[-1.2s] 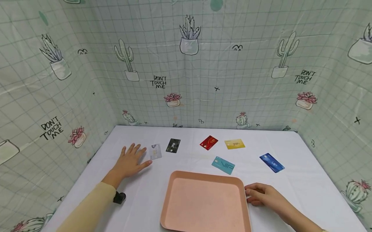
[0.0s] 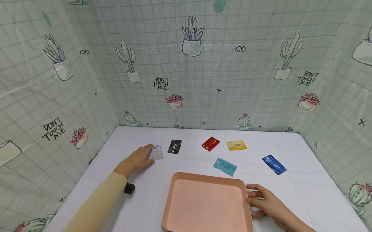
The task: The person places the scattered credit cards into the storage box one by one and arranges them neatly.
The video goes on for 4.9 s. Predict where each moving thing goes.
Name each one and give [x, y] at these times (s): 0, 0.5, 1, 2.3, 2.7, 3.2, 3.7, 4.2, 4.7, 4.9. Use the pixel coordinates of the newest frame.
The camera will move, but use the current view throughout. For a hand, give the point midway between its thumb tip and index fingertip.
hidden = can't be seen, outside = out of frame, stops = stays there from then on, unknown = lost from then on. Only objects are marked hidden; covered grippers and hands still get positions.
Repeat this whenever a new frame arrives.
silver-white VIP card: [157, 152] [157, 153] [157, 155] [163, 146] [168, 151] [169, 156] [175, 160] [182, 177] [186, 192] [186, 194]
left hand: [156, 153] [156, 152] [156, 155] [156, 149] [159, 149] [162, 150] [169, 154] [177, 168] [184, 181] [184, 184]

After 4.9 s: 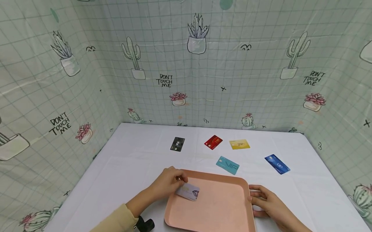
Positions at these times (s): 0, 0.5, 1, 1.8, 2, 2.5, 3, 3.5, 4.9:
silver-white VIP card: [188, 191] [186, 199] [185, 207] [183, 215] stops
left hand: [187, 181] [186, 188] [186, 196] [184, 204] [184, 205] [183, 206] [185, 205] [185, 202] [182, 180]

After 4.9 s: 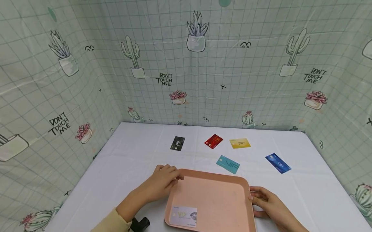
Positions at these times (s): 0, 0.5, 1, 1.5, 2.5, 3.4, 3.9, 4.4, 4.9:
left hand: [182, 179] [179, 172] [177, 165] [176, 160] [175, 155] [174, 149] [176, 148] stops

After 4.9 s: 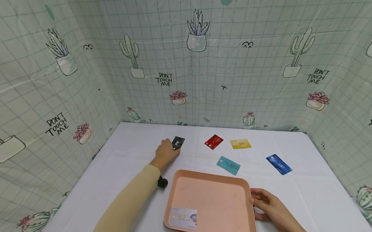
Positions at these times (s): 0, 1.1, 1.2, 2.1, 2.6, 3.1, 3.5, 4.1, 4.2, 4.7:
black VIP card: [178, 143] [181, 147] [181, 147] [183, 150] [182, 151] [186, 153] [187, 155] [188, 162] [188, 163] [189, 169]
left hand: [175, 146] [178, 152] [178, 152] [179, 153] [178, 153] [182, 157] [183, 159] [184, 165] [184, 166] [184, 172]

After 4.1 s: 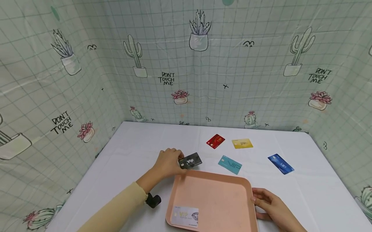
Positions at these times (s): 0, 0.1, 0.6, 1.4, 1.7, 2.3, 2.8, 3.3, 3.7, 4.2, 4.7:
black VIP card: [190, 161] [189, 162] [191, 168] [191, 174] [191, 178] [190, 185] [189, 191] [189, 194] [188, 197] stops
left hand: [186, 164] [186, 164] [186, 170] [186, 176] [187, 179] [185, 184] [184, 190] [184, 193] [183, 196] [183, 197] [185, 200]

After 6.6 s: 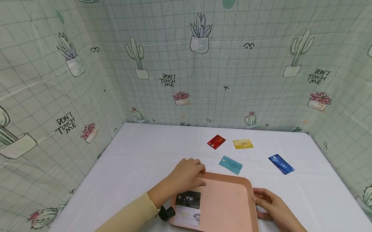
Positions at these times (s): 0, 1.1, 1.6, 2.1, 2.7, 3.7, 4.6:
left hand: [205, 178] [214, 170] [218, 168] [217, 165] [220, 163] [224, 161] [228, 160]

